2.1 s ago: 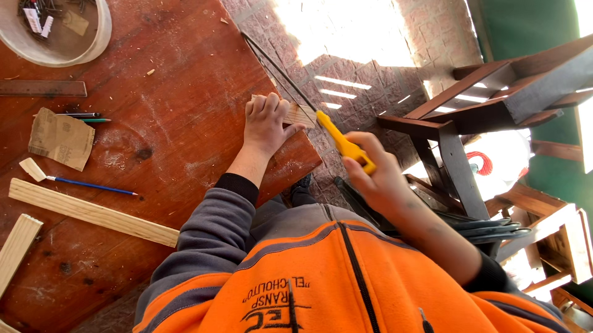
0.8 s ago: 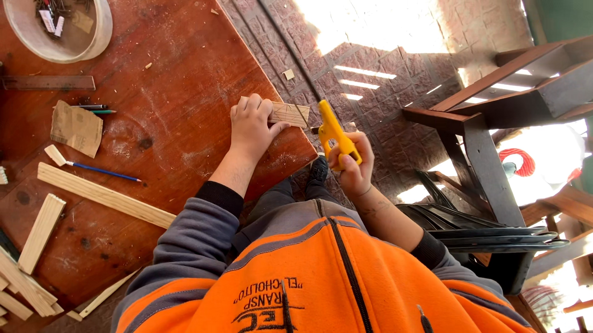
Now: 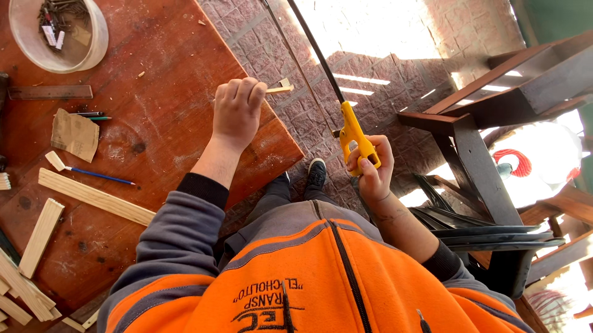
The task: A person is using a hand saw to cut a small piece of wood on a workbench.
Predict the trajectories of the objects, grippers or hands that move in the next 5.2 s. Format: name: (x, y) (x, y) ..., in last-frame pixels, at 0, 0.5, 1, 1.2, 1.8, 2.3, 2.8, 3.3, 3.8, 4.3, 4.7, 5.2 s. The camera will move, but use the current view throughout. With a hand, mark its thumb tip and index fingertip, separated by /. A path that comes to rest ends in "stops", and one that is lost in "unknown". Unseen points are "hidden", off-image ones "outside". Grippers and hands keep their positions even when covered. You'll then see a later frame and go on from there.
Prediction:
hacksaw with yellow handle: (347, 110) (344, 116) (331, 130) (319, 134) (306, 137) (304, 141) (310, 134) (300, 131) (294, 116) (300, 126) (304, 131) (304, 132)
short pine wood piece: (259, 92) (257, 116) (264, 107) stops
left hand: (259, 96)/(263, 90) (257, 128)/(256, 110) (264, 116)/(261, 99) (271, 117)/(259, 100) (276, 116)/(258, 99) (277, 118)/(256, 111) stops
right hand: (364, 163)/(360, 141) (360, 169)/(358, 147) (347, 180)/(347, 158) (328, 178)/(333, 161) (312, 178)/(319, 164) (313, 179)/(320, 163) (321, 172)/(325, 158) (306, 166)/(313, 156) (301, 147)/(308, 142) (308, 160)/(315, 147) (314, 163)/(320, 152) (310, 162)/(316, 154)

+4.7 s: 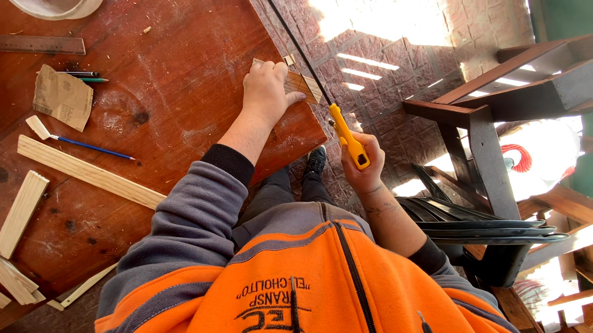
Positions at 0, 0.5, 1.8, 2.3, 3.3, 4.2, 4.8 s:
hacksaw with yellow handle: (335, 111) (338, 111) (325, 94) (327, 90) (304, 76) (287, 30) (307, 73)
right hand: (343, 147)/(352, 136) (342, 145)/(350, 137) (334, 135)/(336, 125) (338, 128)/(341, 117) (324, 132)/(324, 101) (302, 84)/(298, 49) (319, 129)/(319, 95)

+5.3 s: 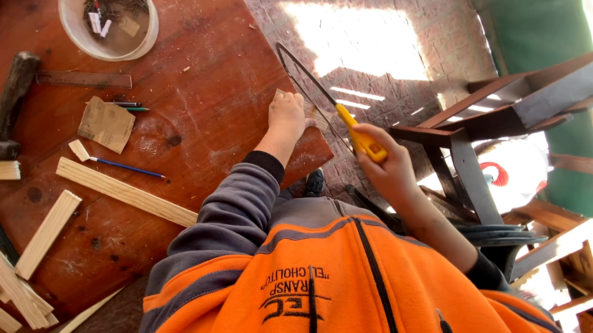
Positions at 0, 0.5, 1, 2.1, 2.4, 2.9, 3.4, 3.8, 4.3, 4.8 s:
hacksaw with yellow handle: (343, 111) (321, 74) (329, 104) (333, 109) (333, 112) (318, 80) (320, 87) (325, 105) (327, 108) (307, 80)
right hand: (357, 155)/(353, 126) (330, 113)/(330, 87) (339, 147)/(339, 123) (347, 155)/(345, 127) (351, 159)/(345, 131) (330, 120)/(327, 95) (327, 132)/(328, 103) (336, 152)/(333, 122) (342, 152)/(334, 122) (320, 125)/(314, 97)

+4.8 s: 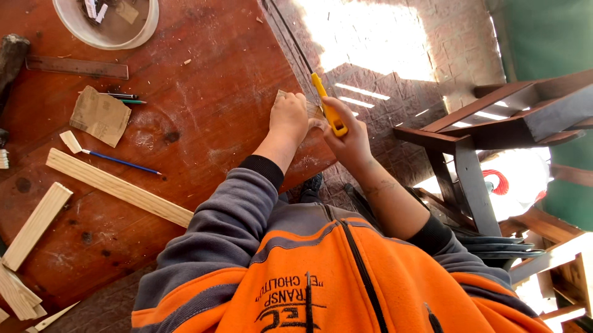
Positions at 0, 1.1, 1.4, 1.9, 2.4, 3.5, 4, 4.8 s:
hacksaw with yellow handle: (317, 82) (361, 135) (354, 129) (356, 140) (359, 154) (356, 132) (324, 87) (360, 154)
right hand: (328, 130)/(324, 101) (367, 179)/(374, 156) (360, 173)/(365, 151) (364, 183)/(366, 161) (371, 196)/(368, 177) (372, 178)/(366, 151) (334, 134)/(331, 105) (366, 198)/(369, 175)

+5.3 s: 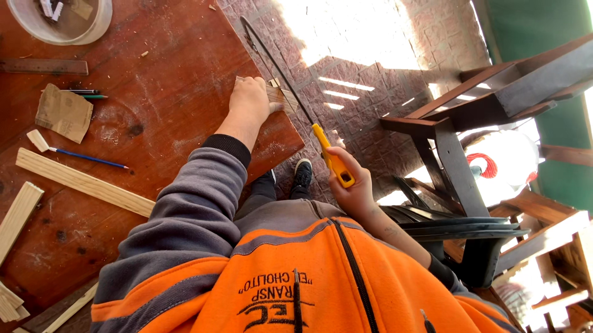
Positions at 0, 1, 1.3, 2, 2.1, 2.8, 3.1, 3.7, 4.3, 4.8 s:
hacksaw with yellow handle: (319, 131) (267, 46) (271, 65) (329, 52) (345, 50) (345, 82) (343, 92) (339, 108) (321, 126) (323, 122)
short pine wood piece: (267, 94) (265, 94) (261, 88) (268, 75) (267, 74) (264, 106) (265, 105) (263, 107) (272, 99) (274, 99)
left hand: (280, 107)/(257, 89) (282, 110)/(260, 89) (271, 102)/(258, 86) (263, 84)/(262, 79) (259, 80)/(261, 78) (259, 119)/(259, 104) (261, 114)/(262, 100) (265, 119)/(258, 105) (284, 113)/(271, 102) (290, 111)/(272, 100)
right hand: (333, 176)/(330, 150) (281, 89)/(271, 58) (280, 115)/(290, 71) (321, 108)/(330, 110) (332, 106)/(342, 108) (333, 135)/(341, 134) (333, 145)/(341, 142) (332, 157)/(338, 155) (322, 169)/(328, 167) (333, 160)/(334, 157)

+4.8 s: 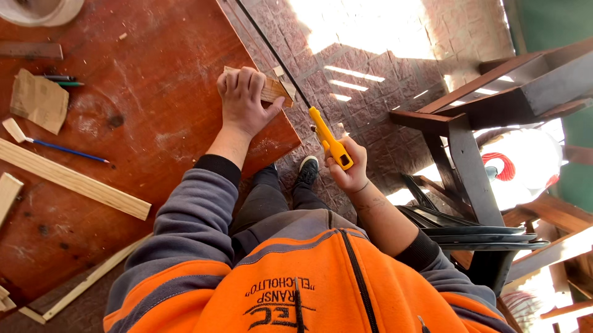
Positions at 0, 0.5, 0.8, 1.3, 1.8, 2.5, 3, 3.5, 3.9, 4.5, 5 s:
hacksaw with yellow handle: (316, 115) (318, 131) (314, 130) (321, 139) (323, 126) (324, 144) (303, 115) (327, 147) (312, 121) (319, 130) (312, 113)
left hand: (281, 100)/(260, 88) (282, 104)/(259, 83) (284, 105)/(260, 85) (283, 101)/(258, 85) (271, 90)/(253, 94) (277, 98)/(248, 84) (277, 99)/(249, 88) (281, 104)/(254, 86) (279, 107)/(253, 91) stops
right hand: (327, 158)/(328, 155) (326, 169)/(325, 163) (321, 163)/(322, 164) (321, 167)/(323, 171) (328, 160)/(329, 164) (331, 175)/(333, 175) (314, 153)/(314, 150) (330, 178)/(331, 178) (316, 154)/(316, 160) (323, 166)/(324, 171) (315, 152)/(316, 160)

